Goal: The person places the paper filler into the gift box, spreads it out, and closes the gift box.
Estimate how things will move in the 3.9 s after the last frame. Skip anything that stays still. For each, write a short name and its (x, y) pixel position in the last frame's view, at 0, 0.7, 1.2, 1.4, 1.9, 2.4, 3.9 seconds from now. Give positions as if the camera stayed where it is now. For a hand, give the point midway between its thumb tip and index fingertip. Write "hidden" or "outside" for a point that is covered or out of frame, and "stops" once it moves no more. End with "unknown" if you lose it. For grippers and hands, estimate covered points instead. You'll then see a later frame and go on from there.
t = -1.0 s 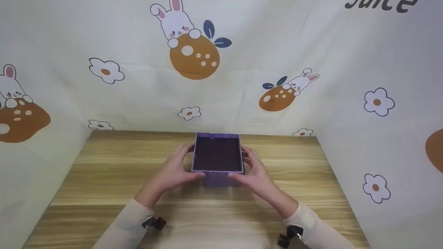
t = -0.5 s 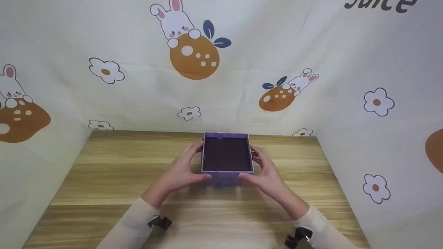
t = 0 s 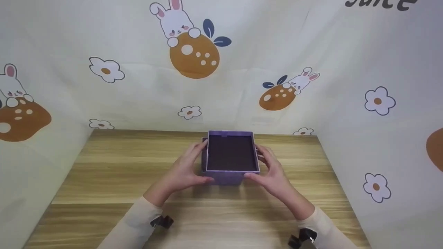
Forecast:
purple gift box lid with ribbon bow: (232, 151) (231, 150) (232, 153) (234, 150) (231, 153) (227, 152) (223, 155)
left hand: (208, 162) (207, 157) (205, 154) (207, 157) (205, 150) (204, 152) (205, 159)
right hand: (246, 161) (248, 158) (250, 155) (251, 155) (250, 151) (245, 159) (235, 160)

